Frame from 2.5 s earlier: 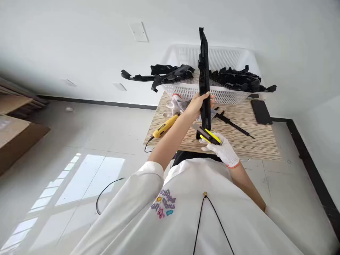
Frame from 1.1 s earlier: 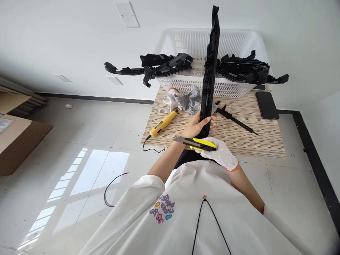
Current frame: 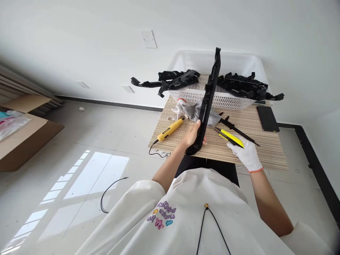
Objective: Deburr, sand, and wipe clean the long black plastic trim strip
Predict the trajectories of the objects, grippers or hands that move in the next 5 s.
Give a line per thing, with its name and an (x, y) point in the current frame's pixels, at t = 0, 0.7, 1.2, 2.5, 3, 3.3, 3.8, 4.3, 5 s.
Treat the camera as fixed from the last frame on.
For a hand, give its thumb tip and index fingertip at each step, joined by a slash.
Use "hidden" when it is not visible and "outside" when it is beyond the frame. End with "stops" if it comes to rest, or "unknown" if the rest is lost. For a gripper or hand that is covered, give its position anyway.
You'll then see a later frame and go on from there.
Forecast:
long black plastic trim strip: (209, 101) (209, 102) (210, 100) (206, 103) (206, 102) (207, 104) (201, 105) (202, 101) (198, 101)
left hand: (199, 118)/(205, 132) (201, 118)/(205, 132) (200, 117)/(206, 131) (198, 119)/(205, 130) (199, 120)/(203, 131) (209, 128)/(203, 130) (204, 118)/(199, 119) (202, 114)/(200, 118) (203, 109)/(198, 110)

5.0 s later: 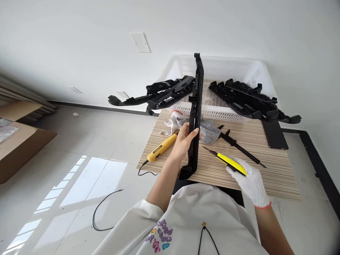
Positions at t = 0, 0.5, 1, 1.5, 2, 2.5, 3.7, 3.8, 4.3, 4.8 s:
long black plastic trim strip: (196, 115) (200, 119) (199, 118) (198, 130) (202, 146) (207, 139) (201, 148) (201, 148) (201, 148) (200, 143)
yellow utility knife: (227, 161) (229, 172) (232, 167) (235, 160) (242, 164) (240, 168) (243, 158) (243, 157) (243, 157) (243, 167)
left hand: (201, 129)/(196, 128) (202, 135)/(199, 136) (201, 131)/(200, 135) (205, 123)/(201, 124) (208, 137)/(204, 136) (216, 139)/(207, 137) outside outside (198, 212)/(203, 174) (212, 152)/(204, 140)
right hand: (227, 168)/(226, 159) (232, 178)/(234, 171) (233, 171)/(236, 165) (233, 165)/(232, 154) (240, 170)/(238, 160) (239, 174)/(239, 163) (242, 165)/(242, 156) (241, 165)/(242, 156) (241, 166)/(243, 156) (240, 176)/(239, 163)

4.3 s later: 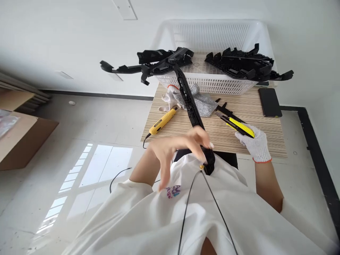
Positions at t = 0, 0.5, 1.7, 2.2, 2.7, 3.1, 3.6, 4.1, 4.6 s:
long black plastic trim strip: (192, 113) (196, 110) (203, 107) (204, 105) (205, 104) (196, 105) (204, 112) (208, 115) (211, 120)
yellow utility knife: (237, 125) (237, 134) (240, 140) (238, 145) (234, 149) (238, 145) (234, 145) (242, 131) (240, 126)
left hand: (192, 153)/(198, 133) (207, 119)/(200, 110) (207, 108)/(206, 106) (211, 124)/(210, 111) (212, 138)/(210, 122) (205, 109)/(199, 102) (210, 112)/(206, 109) (213, 99)/(208, 104) (213, 97)/(211, 94)
right hand: (235, 133)/(238, 125) (234, 142)/(234, 131) (237, 147)/(238, 139) (237, 149)/(236, 140) (235, 152)/(233, 144) (236, 150)/(235, 142) (234, 147)/(233, 140) (244, 138)/(241, 133) (241, 132)/(241, 129)

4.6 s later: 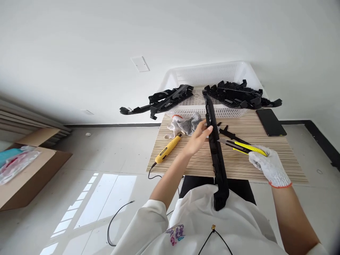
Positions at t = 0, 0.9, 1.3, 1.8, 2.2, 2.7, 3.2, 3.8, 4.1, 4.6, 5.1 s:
long black plastic trim strip: (215, 145) (213, 141) (210, 141) (207, 142) (208, 132) (211, 136) (207, 129) (208, 134) (207, 134) (207, 130) (204, 129)
yellow utility knife: (246, 148) (245, 149) (249, 151) (250, 160) (248, 159) (247, 167) (249, 166) (246, 166) (248, 175) (252, 174) (246, 166)
left hand: (214, 124)/(212, 121) (213, 138)/(212, 137) (217, 136)/(212, 135) (216, 144)/(209, 140) (213, 135)/(209, 135) (214, 146)/(209, 140) (213, 143)/(208, 138) (214, 146)/(207, 140) (215, 156)/(208, 146) (217, 164)/(209, 150) (213, 152)/(204, 142)
right hand: (248, 155)/(247, 151) (247, 157)/(244, 149) (252, 161)/(249, 156) (252, 166)/(247, 157) (250, 166)/(247, 157) (252, 173)/(247, 164) (252, 171)/(247, 162) (248, 172)/(244, 163) (250, 177)/(246, 170) (256, 173)/(252, 170) unknown

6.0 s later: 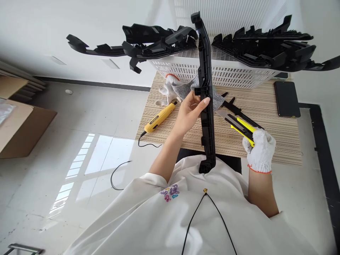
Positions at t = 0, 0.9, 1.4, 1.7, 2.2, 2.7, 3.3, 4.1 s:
long black plastic trim strip: (206, 96) (202, 102) (205, 109) (196, 114) (195, 116) (203, 113) (188, 101) (167, 67)
yellow utility knife: (240, 127) (232, 116) (256, 117) (266, 122) (280, 133) stops
gray cleaning cloth: (188, 89) (188, 89) (188, 89) (188, 89) (188, 89) (188, 89) (188, 89) (202, 97)
left hand: (211, 98)/(203, 99) (211, 121)/(200, 119) (214, 124)/(208, 125) (208, 125)/(208, 122) (189, 113)/(203, 123) (206, 116)/(206, 113) (199, 108)/(198, 112) (174, 119)/(180, 117)
right hand: (250, 131)/(255, 139) (235, 127)/(235, 115) (257, 126)/(262, 114) (267, 128)/(271, 116) (242, 133)/(246, 121) unknown

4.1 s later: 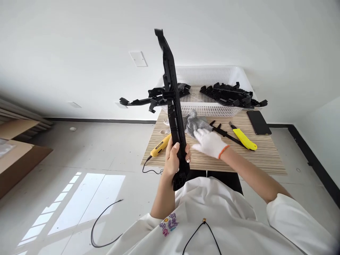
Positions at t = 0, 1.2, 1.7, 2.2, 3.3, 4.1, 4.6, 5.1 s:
long black plastic trim strip: (174, 110) (192, 127) (195, 124) (193, 124) (193, 126) (193, 126) (186, 125) (186, 125)
gray cleaning cloth: (197, 125) (185, 135) stops
pale green sanding block: hidden (205, 123) (212, 112) (207, 76) (192, 83) (185, 80) (200, 81) (196, 82)
left hand: (179, 140)/(182, 139) (195, 141)/(194, 140) (197, 141)/(196, 143) (194, 144)/(194, 144) (194, 145)/(194, 144) (192, 144)/(192, 144) (185, 146)/(188, 146) (185, 148)/(189, 147)
right hand: (194, 142)/(195, 130) (201, 129)/(202, 114) (207, 126)/(216, 106) (204, 87)/(205, 54) (195, 96)/(191, 84) (193, 79)/(195, 57) (201, 91)/(206, 72) (198, 97)/(203, 75)

